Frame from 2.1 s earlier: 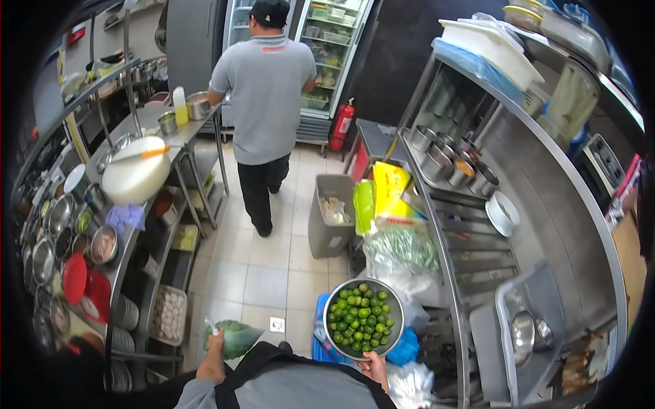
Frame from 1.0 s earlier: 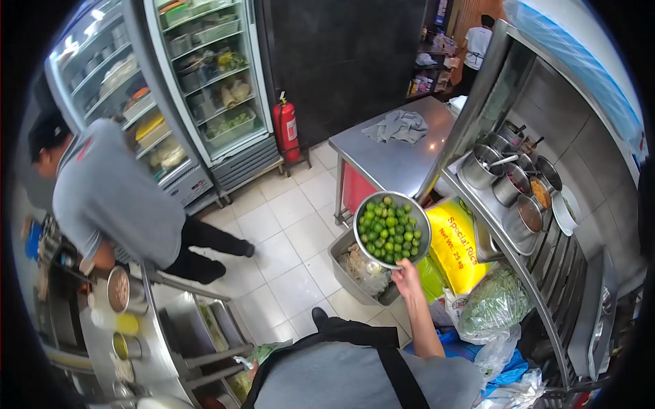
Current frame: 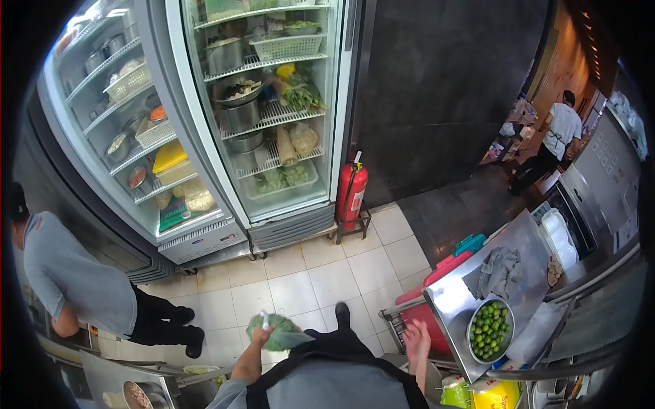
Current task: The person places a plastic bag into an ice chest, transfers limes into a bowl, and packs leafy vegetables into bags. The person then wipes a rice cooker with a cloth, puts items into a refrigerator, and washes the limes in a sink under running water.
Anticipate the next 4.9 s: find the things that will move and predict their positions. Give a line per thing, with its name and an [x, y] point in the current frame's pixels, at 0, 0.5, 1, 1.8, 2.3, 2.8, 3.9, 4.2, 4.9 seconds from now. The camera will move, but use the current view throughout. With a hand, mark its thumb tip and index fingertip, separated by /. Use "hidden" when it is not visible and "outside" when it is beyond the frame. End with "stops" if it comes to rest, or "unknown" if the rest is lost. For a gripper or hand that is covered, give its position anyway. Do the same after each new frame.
plastic bag of green vegetables: [277, 332] [291, 318] [283, 359] [329, 300] [343, 267] [322, 240] [329, 196] [312, 149] hidden
glass refrigerator door: [271, 107] [271, 107] [271, 118] [284, 149] [165, 208] stops
clear bag of bean sprouts: [304, 138] [304, 138] [304, 138] [304, 138] [304, 138] [304, 138] [297, 138] [286, 140] [278, 163]
left hand: [274, 328]/[265, 333] [286, 311]/[276, 321] [278, 353]/[278, 364] [340, 294]/[325, 296] [358, 248]/[349, 252] [296, 206]/[289, 197] [280, 121]/[282, 121] [265, 132]/[270, 131] [255, 151]/[260, 152]
right hand: [426, 323]/[419, 320] [337, 121]/[351, 112] [332, 102]/[345, 99] [339, 192]/[356, 176] [346, 276]/[348, 244] [338, 231]/[337, 224] [342, 188]/[340, 183] [320, 145]/[322, 138] [283, 144]/[289, 136]

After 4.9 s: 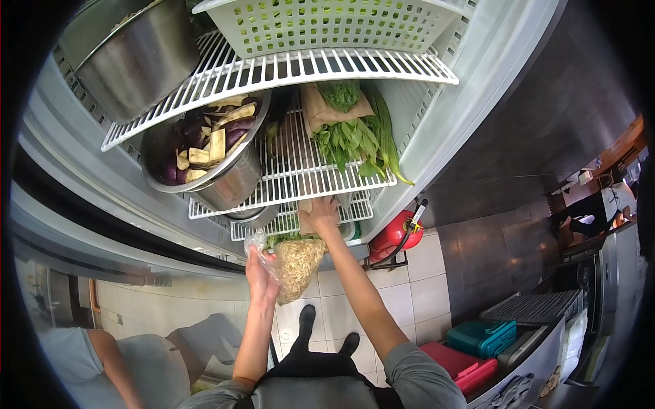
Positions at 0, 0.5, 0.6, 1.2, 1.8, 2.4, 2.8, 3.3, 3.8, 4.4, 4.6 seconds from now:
steel bowl of limes: outside outside outside outside outside outside outside [585, 339] [605, 260] [610, 276] [613, 275]
clear bag of bean sprouts: [294, 266] [314, 227] [320, 209] hidden hidden hidden hidden hidden hidden hidden hidden
left hand: [250, 247]/[261, 248] [273, 211]/[280, 207] [277, 196]/[284, 188] [322, 147]/[309, 140] [395, 262]/[385, 238] [433, 312]/[436, 295] [469, 272]/[465, 270] [565, 259]/[563, 258] [548, 221]/[546, 221] [614, 267]/[610, 274] [617, 266]/[615, 272]
right hand: [307, 208]/[319, 189] [343, 167]/[349, 150] [343, 168]/[349, 150] [344, 157]/[351, 140] outside/[486, 407] outside outside [570, 354]/[569, 357] [601, 273]/[600, 273] [604, 285]/[603, 286] [610, 282]/[608, 285]

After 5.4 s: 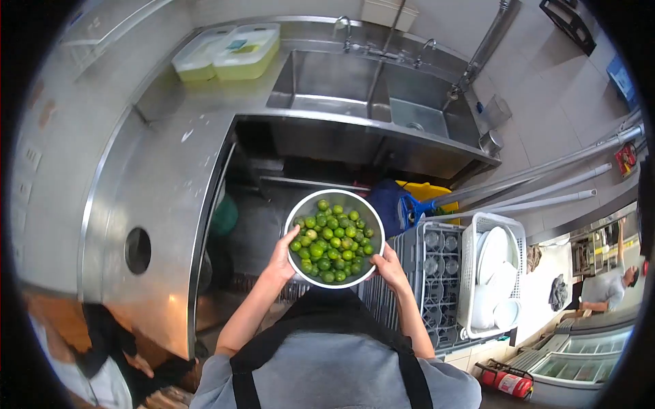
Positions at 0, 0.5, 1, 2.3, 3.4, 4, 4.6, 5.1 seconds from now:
steel bowl of limes: [334, 238] [323, 94] [321, 58] [326, 56] [327, 55] [329, 66] [323, 76] [312, 76]
left hand: [297, 226]/[311, 225] [291, 95]/[303, 97] [300, 59]/[308, 62] [308, 60]/[314, 61] [308, 59]/[315, 60] [310, 64]/[318, 69] [327, 75]/[322, 65] [316, 79]/[309, 69]
right hand: [372, 258]/[368, 240] [362, 98]/[359, 100] [352, 42]/[354, 41] [328, 52]/[325, 53] [348, 43]/[349, 44] [350, 61]/[342, 69] [345, 80]/[342, 85] [330, 77]/[329, 81]

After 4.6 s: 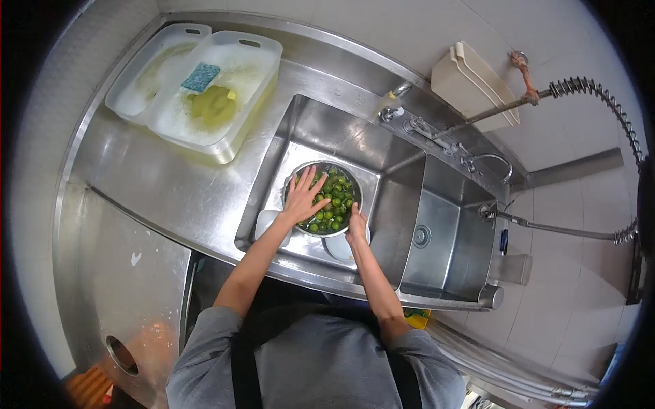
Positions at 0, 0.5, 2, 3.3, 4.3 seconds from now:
steel bowl of limes: [322, 198] [307, 188] [290, 170] [286, 162] [283, 161]
left hand: [328, 200]/[325, 174] [312, 195]/[305, 167] [299, 170]/[283, 148] [295, 160]/[281, 141] [288, 158]/[277, 140]
right hand: [356, 202]/[350, 202] [336, 188]/[334, 187] [312, 155]/[320, 151] [301, 143]/[308, 138] unknown

